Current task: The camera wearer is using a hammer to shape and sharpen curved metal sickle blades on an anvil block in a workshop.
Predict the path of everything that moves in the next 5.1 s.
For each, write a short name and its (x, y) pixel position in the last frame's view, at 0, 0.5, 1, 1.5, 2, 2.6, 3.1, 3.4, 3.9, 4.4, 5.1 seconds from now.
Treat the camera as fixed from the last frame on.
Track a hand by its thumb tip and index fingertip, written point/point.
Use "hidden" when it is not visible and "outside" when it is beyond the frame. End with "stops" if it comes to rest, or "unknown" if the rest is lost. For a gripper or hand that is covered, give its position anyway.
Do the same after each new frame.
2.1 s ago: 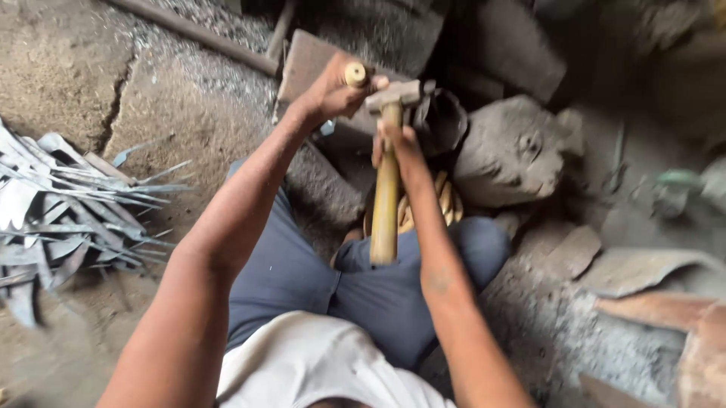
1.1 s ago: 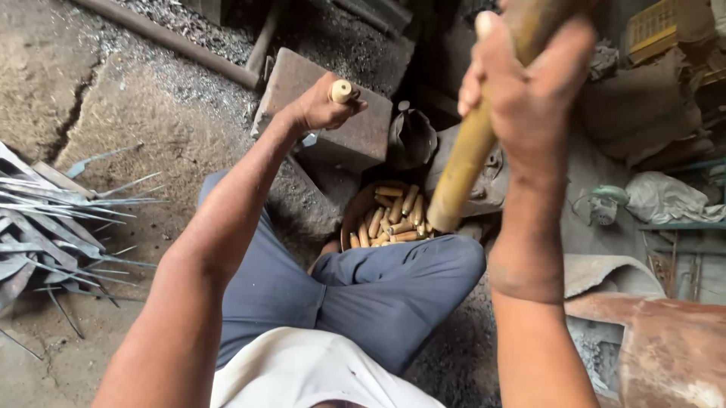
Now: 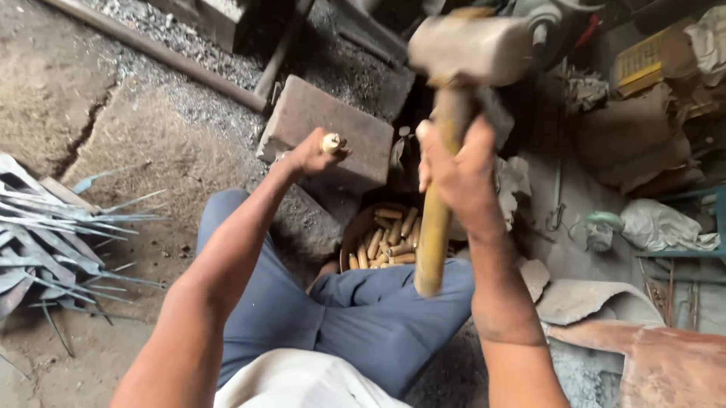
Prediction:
hammer with bamboo handle: (448, 142) (380, 194) (365, 200) (400, 169) (362, 198) (402, 188) (385, 252) (476, 141) (347, 183) (332, 179) (345, 188)
sickle with wooden handle: (323, 153) (319, 153) (300, 187) (294, 204) (313, 171) (301, 174) (296, 178) (294, 218) (295, 214) (287, 215) (284, 209)
left hand: (350, 152)/(335, 157) (350, 151)/(335, 155) (330, 144)/(322, 146) (326, 159)/(312, 165) (342, 153)/(327, 165) (331, 161)/(313, 172) (303, 160)/(299, 156) (307, 162)/(310, 178) (302, 163)/(303, 181) (301, 153)/(301, 176) (304, 151)/(298, 172)
right hand: (412, 135)/(427, 132) (359, 178)/(371, 177) (350, 175)/(361, 184) (406, 158)/(385, 173) (364, 166)/(357, 187) (409, 191)/(386, 192) (382, 209)/(371, 230) (510, 124)/(461, 146) (350, 147)/(338, 175) (325, 153)/(333, 170) (340, 154)/(338, 179)

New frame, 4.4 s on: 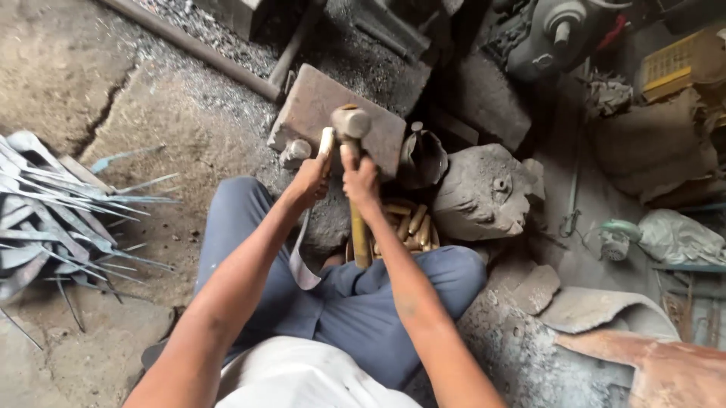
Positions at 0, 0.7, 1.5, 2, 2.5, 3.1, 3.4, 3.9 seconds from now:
hammer with bamboo handle: (355, 176) (367, 185) (388, 208) (504, 183) (403, 193) (558, 188) (389, 200) (398, 171)
sickle with wooden handle: (309, 210) (306, 203) (364, 185) (357, 196) (357, 184) (350, 193) (348, 187) (344, 182)
left hand: (325, 149)/(324, 172) (329, 147)/(321, 167) (333, 272)/(341, 210) (346, 218)/(343, 239) (344, 204)/(344, 226) (348, 217)/(348, 233) (346, 212)/(344, 230) (346, 209)/(343, 228)
right hand: (350, 149)/(357, 166) (364, 152)/(360, 176) (388, 189)/(386, 195) (469, 180)/(469, 176) (389, 188)/(397, 189) (506, 171)/(507, 182) (402, 178)/(413, 179) (389, 172)/(394, 177)

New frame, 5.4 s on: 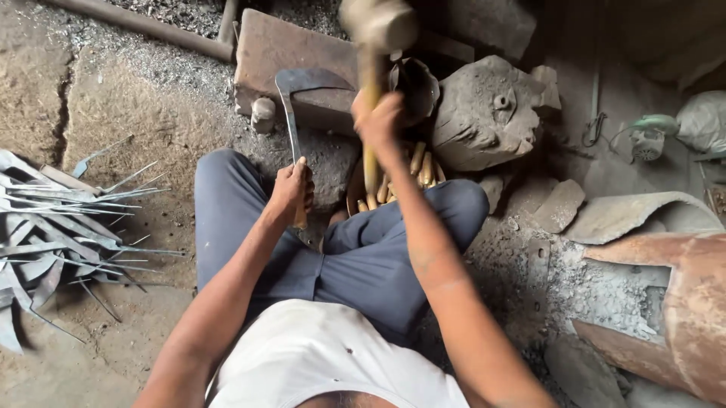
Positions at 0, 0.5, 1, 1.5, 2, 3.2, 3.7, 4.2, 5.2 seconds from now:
hammer with bamboo handle: (372, 91) (371, 95) (372, 99) (376, 107) (361, 130) (363, 142) (356, 136) (383, 90) (358, 119)
sickle with wooden handle: (293, 134) (287, 137) (283, 139) (278, 143) (264, 138) (291, 130) (313, 91) (318, 95) (312, 92)
left hand: (305, 157)/(306, 178) (300, 159)/(302, 179) (296, 162)/(299, 182) (294, 165)/(297, 185) (284, 161)/(291, 181) (269, 114)/(246, 103) (307, 114)/(315, 134) (313, 116)/(314, 139) (294, 119)/(299, 125)
right hand: (349, 115)/(358, 112) (349, 115)/(364, 112) (368, 110)/(384, 102) (367, 118)/(381, 121) (348, 139)/(355, 135) (330, 160)/(337, 139) (352, 119)/(343, 124) (362, 95)/(375, 99) (341, 125)/(351, 120)

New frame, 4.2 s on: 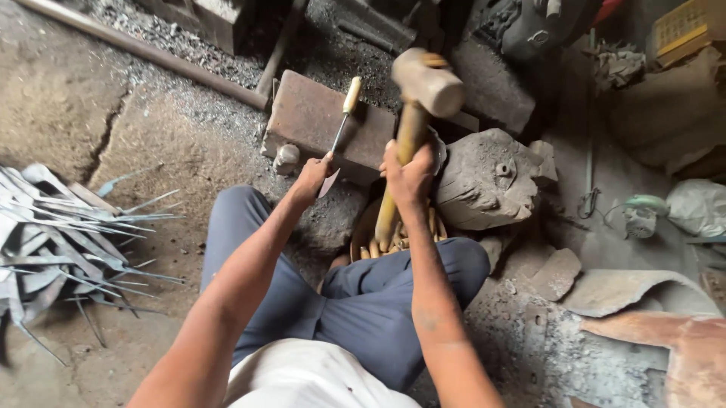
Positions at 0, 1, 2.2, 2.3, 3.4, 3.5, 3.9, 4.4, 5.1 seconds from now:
hammer with bamboo handle: (408, 142) (378, 163) (389, 183) (391, 183) (393, 179) (403, 164) (382, 168) (390, 181) (393, 184)
sickle with wooden handle: (339, 134) (333, 133) (328, 140) (329, 142) (370, 136) stops
left hand: (332, 152)/(329, 174) (313, 152)/(317, 159) (314, 171)/(313, 163) (313, 173)/(315, 160) (350, 182)/(357, 158) (349, 183)/(358, 157) (345, 183)/(355, 159) (337, 168)/(334, 167) (341, 169)/(332, 171)
right hand: (389, 143)/(399, 148) (362, 166)/(371, 163) (379, 183)/(388, 178) (380, 183)/(389, 178) (379, 178)/(389, 176) (387, 167)/(400, 168) (377, 173)/(386, 167) (381, 183)/(391, 179) (385, 184)/(392, 181)

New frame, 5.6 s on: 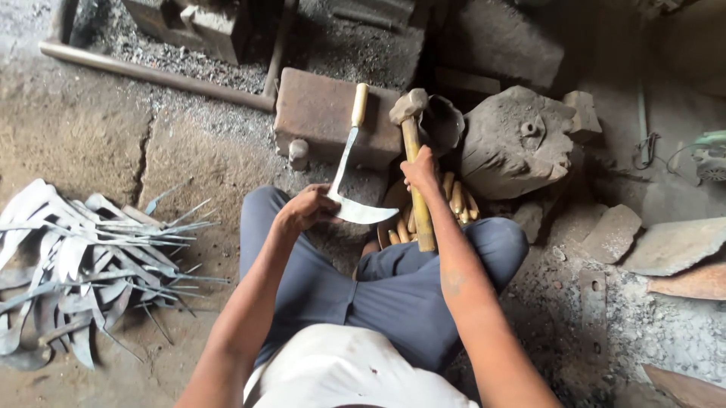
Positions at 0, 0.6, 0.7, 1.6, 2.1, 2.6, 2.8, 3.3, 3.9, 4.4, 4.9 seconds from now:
hammer with bamboo handle: (415, 161) (385, 149) (385, 152) (387, 145) (369, 152) (373, 142) (376, 139) (376, 142) (367, 149) (375, 165) (512, 84)
sickle with wooden handle: (345, 159) (351, 161) (347, 170) (193, 177) (89, 269) outside outside outside outside hidden hidden
bare curved sickle blade: hidden hidden hidden hidden hidden hidden (36, 268) (70, 254) (161, 250) (326, 154) (339, 152)
left hand: (338, 201)/(345, 191) (352, 181)/(348, 204) (348, 189)/(342, 209) (261, 171)/(275, 186) (212, 218)/(223, 220) outside (57, 313)/(70, 311) (154, 246)/(143, 248) (180, 276)/(182, 278) (312, 179)/(325, 188) (332, 174)/(342, 189)
right hand: (405, 164)/(414, 159) (378, 147)/(386, 150) (374, 151)/(383, 149) (374, 150)/(381, 146) (351, 148)/(360, 141) (351, 132)/(364, 132) (355, 134)/(367, 134) (358, 137)/(370, 136) (352, 135)/(354, 139) (359, 164)/(367, 167) (450, 82)/(478, 80)

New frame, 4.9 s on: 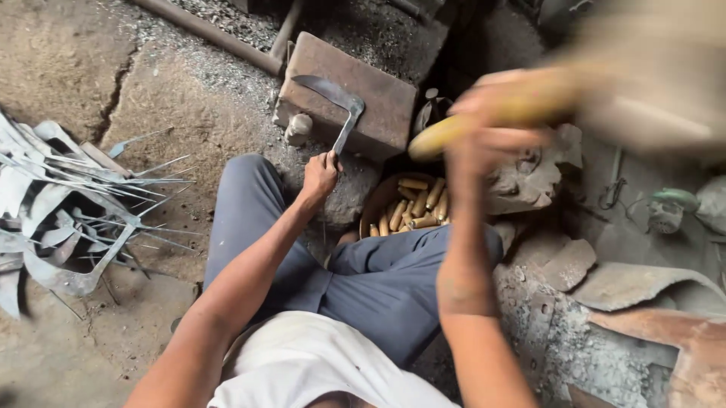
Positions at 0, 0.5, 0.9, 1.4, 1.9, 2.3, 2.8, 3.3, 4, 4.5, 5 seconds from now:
hammer with bamboo handle: (544, 100) (524, 85) (377, 150) (446, 155) (383, 139) (573, 98) (427, 136) (380, 152) (411, 130) (392, 146) (386, 152)
bare curved sickle blade: (345, 130) (340, 127) (343, 135) (333, 131) (337, 134) (336, 132) (331, 135) (334, 135) (321, 130) (320, 134) (316, 134)
right hand: (489, 84)/(513, 89) (465, 89)/(468, 98) (361, 160)/(369, 157) (419, 166)/(422, 171) (378, 151)/(391, 149) (522, 87)/(534, 87) (409, 141)/(407, 150) (366, 170)/(371, 171) (409, 135)/(413, 142) (376, 157)/(387, 159) (370, 163)/(381, 164)

